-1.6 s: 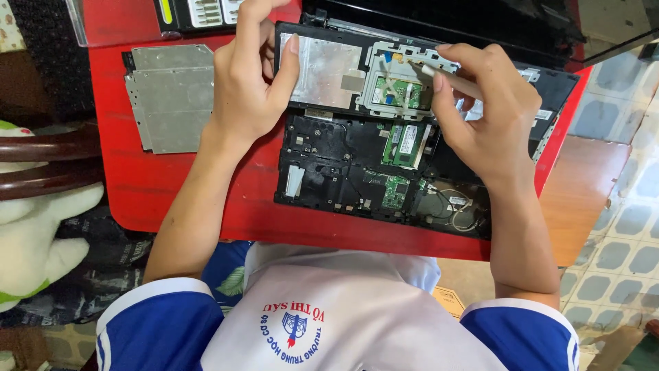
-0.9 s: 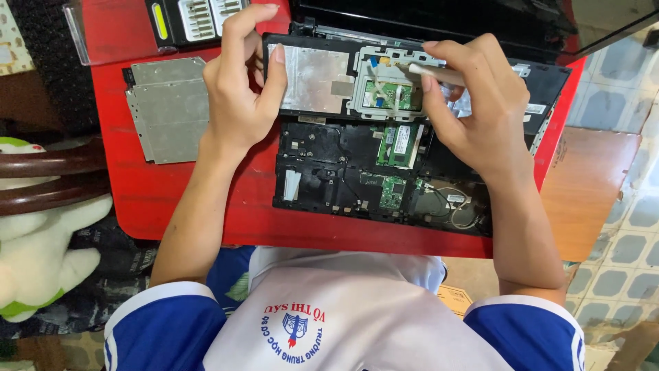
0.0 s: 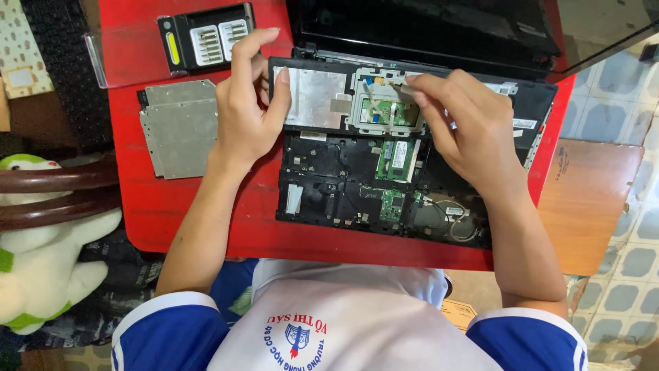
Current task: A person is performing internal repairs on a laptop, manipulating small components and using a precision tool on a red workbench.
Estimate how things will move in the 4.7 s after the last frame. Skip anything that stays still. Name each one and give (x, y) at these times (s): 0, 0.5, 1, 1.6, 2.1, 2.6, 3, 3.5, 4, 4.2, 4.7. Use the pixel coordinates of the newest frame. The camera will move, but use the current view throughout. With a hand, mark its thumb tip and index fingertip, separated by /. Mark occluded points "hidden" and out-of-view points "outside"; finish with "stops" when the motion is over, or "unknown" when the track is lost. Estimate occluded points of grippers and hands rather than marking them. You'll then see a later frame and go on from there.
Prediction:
silver precision screwdriver: (414, 93) (412, 93) (415, 94) (424, 96) (420, 97) (421, 103) (437, 102) (434, 104) (435, 97) (413, 100) (418, 92)
left hand: (283, 70)/(274, 39) (280, 72)/(270, 39) (280, 73)/(272, 41) (281, 72)/(271, 42) (281, 75)/(268, 43) (278, 93)/(264, 64) (275, 94)/(262, 63) (276, 85)/(265, 51) stops
right hand: (422, 91)/(411, 83) (419, 93)/(409, 87) (420, 95)/(411, 84) (416, 95)/(413, 73) (424, 96)/(424, 88) (433, 105)/(428, 93) (433, 97)/(438, 75) (419, 104)/(428, 74) (425, 99)/(428, 73) (420, 104)/(419, 92) (429, 96)/(424, 85)

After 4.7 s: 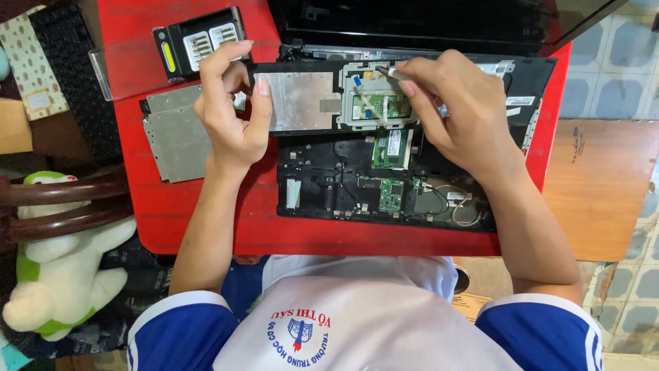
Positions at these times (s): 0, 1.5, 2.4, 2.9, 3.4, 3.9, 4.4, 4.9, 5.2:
silver precision screwdriver: (398, 76) (397, 92) (391, 90) (390, 89) (385, 84) hidden hidden hidden hidden
left hand: (260, 80)/(248, 51) (263, 98)/(249, 68) (264, 100)/(246, 73) (264, 102)/(246, 75) (262, 95)/(247, 65) (271, 71)/(254, 38) (276, 69)/(258, 34) (277, 68)/(259, 35) (275, 66)/(254, 28)
right hand: (409, 80)/(403, 69) (404, 102)/(403, 87) (401, 92)/(399, 87) (411, 94)/(396, 87) (405, 91)/(393, 79) (401, 100)/(392, 94) (401, 114)/(384, 103) (401, 114)/(397, 102) (393, 119)/(387, 106)

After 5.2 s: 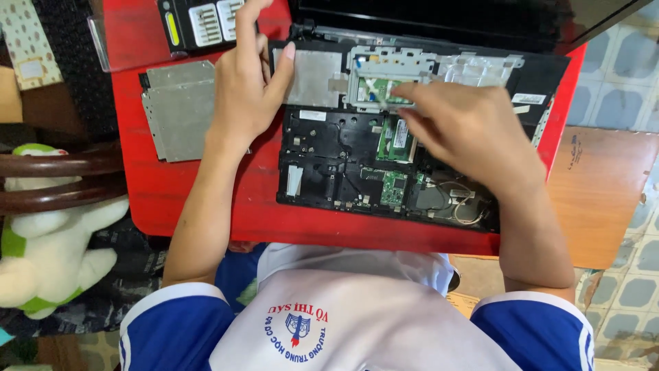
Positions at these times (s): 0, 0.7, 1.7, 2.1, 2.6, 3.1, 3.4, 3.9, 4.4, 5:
left hand: (287, 43)/outside (291, 46)/(268, 4) (290, 47)/(271, 4) (297, 50)/(275, 2) (295, 49)/(273, 3) (297, 50)/(274, 1) (298, 50)/(274, 2) (299, 49)/(275, 2) (299, 52)/(276, 5) (301, 54)/(277, 5)
right hand: (406, 107)/(401, 93) (392, 109)/(380, 97) (404, 111)/(374, 97) (410, 115)/(376, 97) (408, 110)/(380, 84) (401, 112)/(396, 95) (409, 119)/(385, 85) (411, 120)/(390, 92) (380, 121)/(369, 110) (389, 112)/(375, 90)

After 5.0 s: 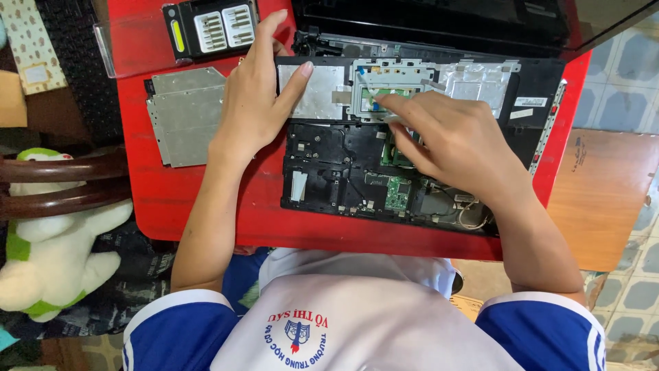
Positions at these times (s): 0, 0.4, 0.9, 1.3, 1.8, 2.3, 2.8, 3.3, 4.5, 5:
left hand: (308, 64)/(284, 16) (309, 65)/(286, 18) (310, 67)/(286, 18) (309, 67)/(285, 18) (292, 58)/(280, 18) (295, 65)/(292, 42) (299, 64)/(293, 35) (300, 65)/(293, 35) (301, 67)/(294, 33) (293, 50)/(282, 14)
right hand: (396, 121)/(382, 100) (385, 127)/(376, 111) (387, 127)/(372, 113) (384, 127)/(356, 111) (365, 119)/(335, 111) (351, 116)/(345, 133) (371, 120)/(352, 123) (368, 115)/(354, 105) (387, 118)/(352, 104) (504, 69)/(506, 61)

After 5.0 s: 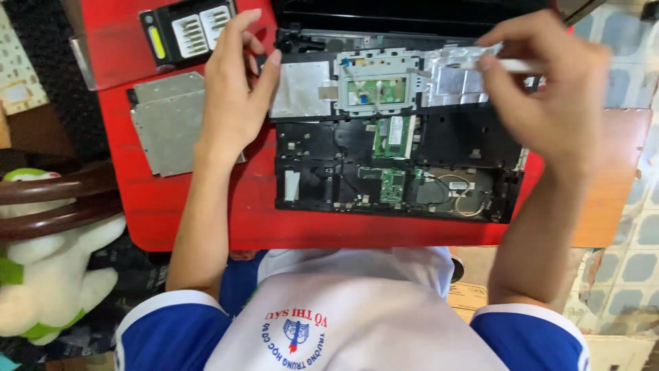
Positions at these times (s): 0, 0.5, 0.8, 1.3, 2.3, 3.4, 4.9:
silver precision screwdriver: (507, 65) (465, 69) (456, 70) (456, 75) (441, 70) (436, 70) (452, 73)
right hand: (487, 54)/(488, 46) (454, 61)/(452, 54) (448, 67)/(443, 62) (443, 73)/(446, 58) (444, 74)/(441, 62) (446, 72)/(441, 60) (443, 73)/(440, 51)

